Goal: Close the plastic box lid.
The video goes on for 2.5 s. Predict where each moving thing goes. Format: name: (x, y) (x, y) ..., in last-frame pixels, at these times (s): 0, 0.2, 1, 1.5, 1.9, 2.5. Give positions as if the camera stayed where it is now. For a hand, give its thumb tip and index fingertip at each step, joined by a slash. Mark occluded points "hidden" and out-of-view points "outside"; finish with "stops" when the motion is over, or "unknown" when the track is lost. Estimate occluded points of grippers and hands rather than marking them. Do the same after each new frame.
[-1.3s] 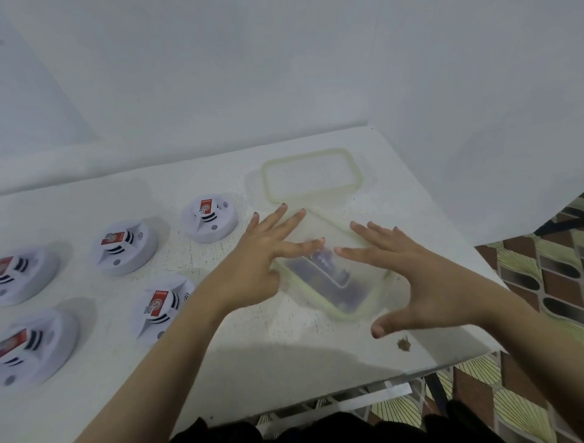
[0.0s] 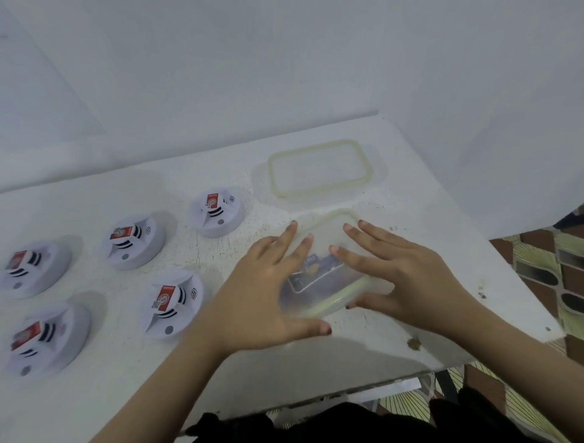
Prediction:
clear plastic box with green-rimmed lid and batteries inside: (324, 265) (324, 265) (306, 270) (300, 267) (307, 264) (345, 254)
left hand: (330, 325)/(316, 232) (321, 313)/(310, 238) (313, 343)/(301, 233) (324, 303)/(302, 238) (268, 258)/(274, 238) (286, 270)/(305, 247)
right hand: (347, 296)/(332, 243) (344, 290)/(332, 249) (329, 317)/(317, 265) (344, 305)/(317, 264) (353, 268)/(334, 236) (392, 227)/(366, 207)

